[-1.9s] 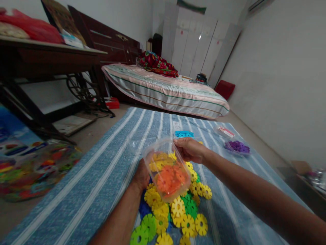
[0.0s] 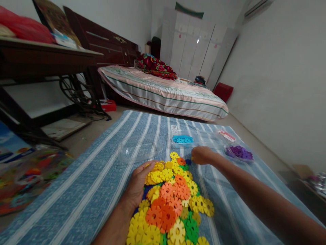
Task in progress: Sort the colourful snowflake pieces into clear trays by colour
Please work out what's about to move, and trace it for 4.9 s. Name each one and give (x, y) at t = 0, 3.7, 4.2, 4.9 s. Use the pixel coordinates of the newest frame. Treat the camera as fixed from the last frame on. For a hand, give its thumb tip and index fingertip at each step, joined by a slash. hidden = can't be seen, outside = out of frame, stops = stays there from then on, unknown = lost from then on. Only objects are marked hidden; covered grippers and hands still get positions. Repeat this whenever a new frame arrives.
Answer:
clear plastic tray (purple pieces): (239, 154) (164, 199) (220, 128) hidden

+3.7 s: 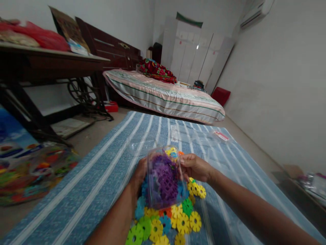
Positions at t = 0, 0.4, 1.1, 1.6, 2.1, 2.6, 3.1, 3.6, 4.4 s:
clear plastic tray (purple pieces): (165, 178) (209, 125) hidden hidden hidden hidden hidden hidden hidden
pile of colourful snowflake pieces: (168, 208) (168, 208) (168, 208) (170, 202) (170, 209) (174, 215) (173, 198) (176, 198) (171, 215)
right hand: (179, 162)/(179, 170) (220, 130)/(216, 134) (196, 166)/(195, 158) (182, 180)/(182, 165) (168, 183)/(174, 163) (170, 177)/(175, 156) (186, 214)/(187, 192) unknown

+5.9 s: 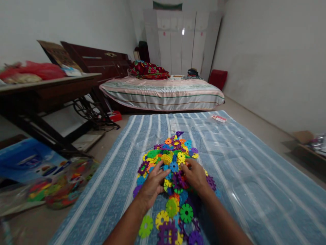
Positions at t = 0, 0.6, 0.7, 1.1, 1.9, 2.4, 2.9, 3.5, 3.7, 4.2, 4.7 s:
pile of colourful snowflake pieces: (172, 185) (171, 177) (170, 178) (171, 185) (167, 182) (165, 182) (165, 177) (168, 173) (170, 173) (175, 172) (176, 170)
left hand: (170, 169)/(165, 161) (161, 158)/(157, 154) (152, 167)/(148, 164) (165, 167)/(160, 159) (173, 166)/(170, 157) (177, 183)/(177, 168) outside/(167, 203) (177, 183)/(176, 168) (176, 180)/(175, 167) (167, 179)/(166, 167) (168, 169)/(164, 159)
right hand: (182, 163)/(183, 161) (179, 150)/(177, 146) (181, 144)/(182, 141) (167, 159)/(168, 155) (185, 191)/(184, 170) (176, 156)/(177, 147) (175, 146)/(177, 144) (189, 158)/(188, 157) (190, 161)/(190, 160) (197, 157)/(196, 155) (191, 159)/(188, 161)

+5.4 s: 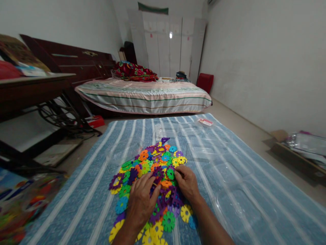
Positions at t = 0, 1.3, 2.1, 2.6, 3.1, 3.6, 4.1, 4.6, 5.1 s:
clear plastic tray (purple pieces): hidden (202, 146) (195, 144) (196, 142) (197, 144) (199, 147) (200, 156) (201, 157) (205, 160)
left hand: (157, 186)/(156, 178) (190, 158)/(194, 152) (188, 151)/(192, 153) (189, 149)/(192, 151) (214, 158)/(208, 158) (196, 151)/(193, 150) (190, 150)/(186, 148) (191, 153)/(183, 147) (175, 162)/(175, 160)
right hand: (176, 172)/(174, 175) (176, 168)/(174, 168) (176, 165)/(172, 163) unknown

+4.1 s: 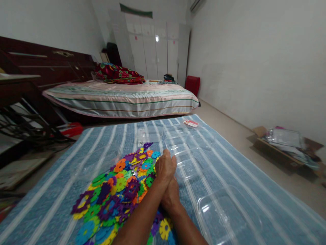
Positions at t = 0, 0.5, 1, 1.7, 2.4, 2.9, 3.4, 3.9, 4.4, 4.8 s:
purple toothed piece: hidden hidden hidden hidden hidden hidden hidden (127, 200) (152, 184) (191, 168)
left hand: (173, 156)/(169, 155) (174, 160)/(167, 154) (154, 172)/(155, 170) (135, 198)/(136, 196) (137, 198)/(133, 211) (148, 180)/(146, 183) (131, 219)/(134, 215) (123, 200)/(126, 205) (152, 173)/(150, 185) (172, 158)/(173, 157)
right hand: (159, 175)/(154, 172) (159, 176)/(155, 173) (156, 181)/(154, 185) (158, 182)/(156, 187) stops

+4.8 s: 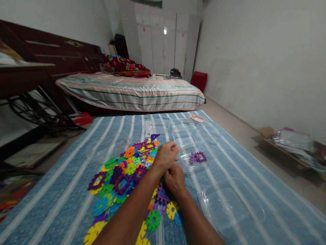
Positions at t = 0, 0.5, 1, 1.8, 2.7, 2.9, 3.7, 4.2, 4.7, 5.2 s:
purple toothed piece: hidden (140, 175) (140, 175) (139, 170) (197, 159) stops
purple toothed piece: hidden hidden hidden hidden hidden hidden hidden (126, 169) (189, 155) (193, 158)
left hand: (178, 148)/(179, 146) (140, 164)/(141, 166) (129, 171)/(132, 175) (137, 174)/(136, 182) (145, 160)/(145, 164) (132, 168)/(132, 172) (128, 187)/(129, 183) (123, 182)/(127, 184) (181, 151)/(179, 150) (158, 173)/(156, 171)

